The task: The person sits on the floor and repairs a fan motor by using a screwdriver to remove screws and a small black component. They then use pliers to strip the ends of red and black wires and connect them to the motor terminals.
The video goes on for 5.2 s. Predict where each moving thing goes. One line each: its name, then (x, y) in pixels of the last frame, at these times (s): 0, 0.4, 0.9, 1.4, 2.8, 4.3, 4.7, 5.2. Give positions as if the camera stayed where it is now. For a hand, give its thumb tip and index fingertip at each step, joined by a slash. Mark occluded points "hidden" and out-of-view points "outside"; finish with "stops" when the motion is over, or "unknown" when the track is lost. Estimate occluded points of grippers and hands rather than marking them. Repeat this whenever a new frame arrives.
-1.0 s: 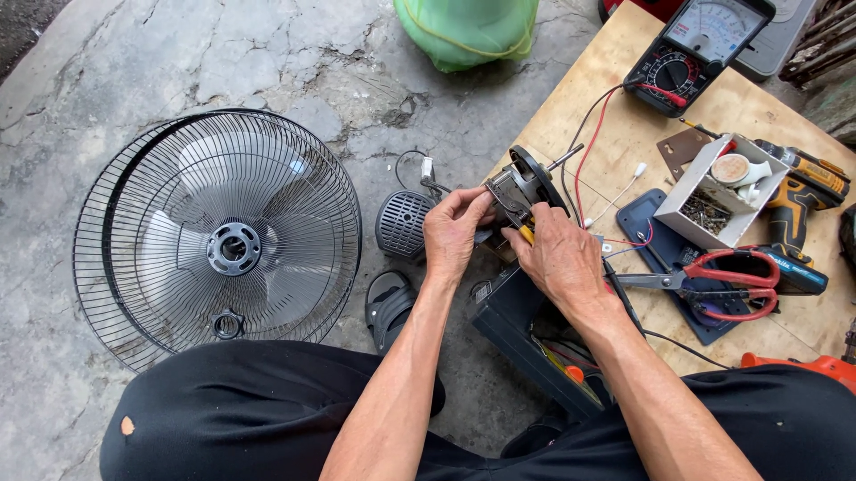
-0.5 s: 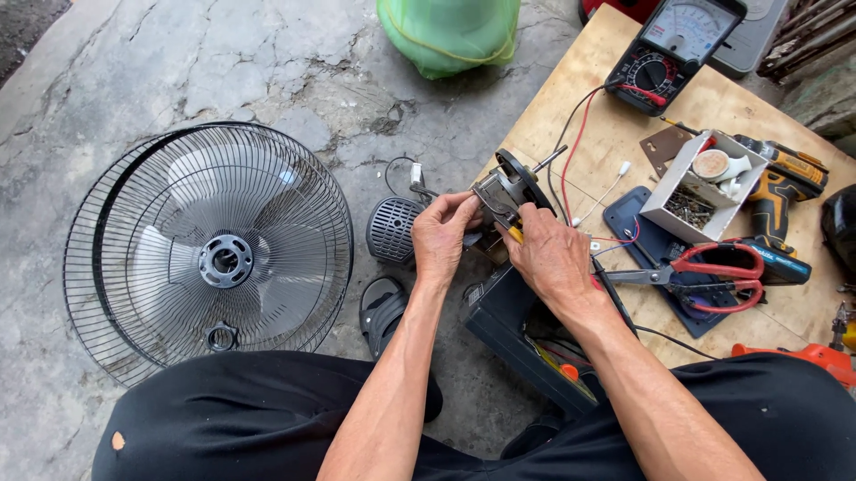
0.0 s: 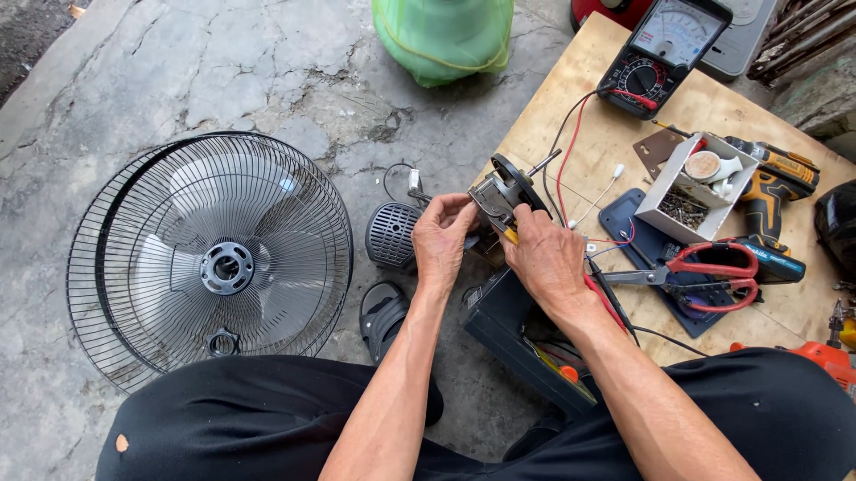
yellow-handled pliers: (504, 227) (504, 226) (503, 220) (509, 212) (576, 211) (531, 238) (520, 235) (523, 233)
thin black motor wire: (471, 198) (470, 198) (469, 194) (471, 192) (439, 206) (491, 199) stops
left hand: (479, 204)/(470, 194) (474, 202)/(472, 195) (470, 198)/(473, 192) (467, 196)/(473, 191) (435, 229)/(434, 209) (495, 203)/(487, 192) (493, 206)/(487, 197) (496, 213)/(492, 203)
right hand: (497, 235)/(523, 225) (496, 238)/(522, 221) (503, 226)/(520, 217) (509, 220)/(517, 211) (566, 225)/(568, 245) (523, 246)/(544, 228) (511, 243)/(541, 226) (515, 241)/(537, 236)

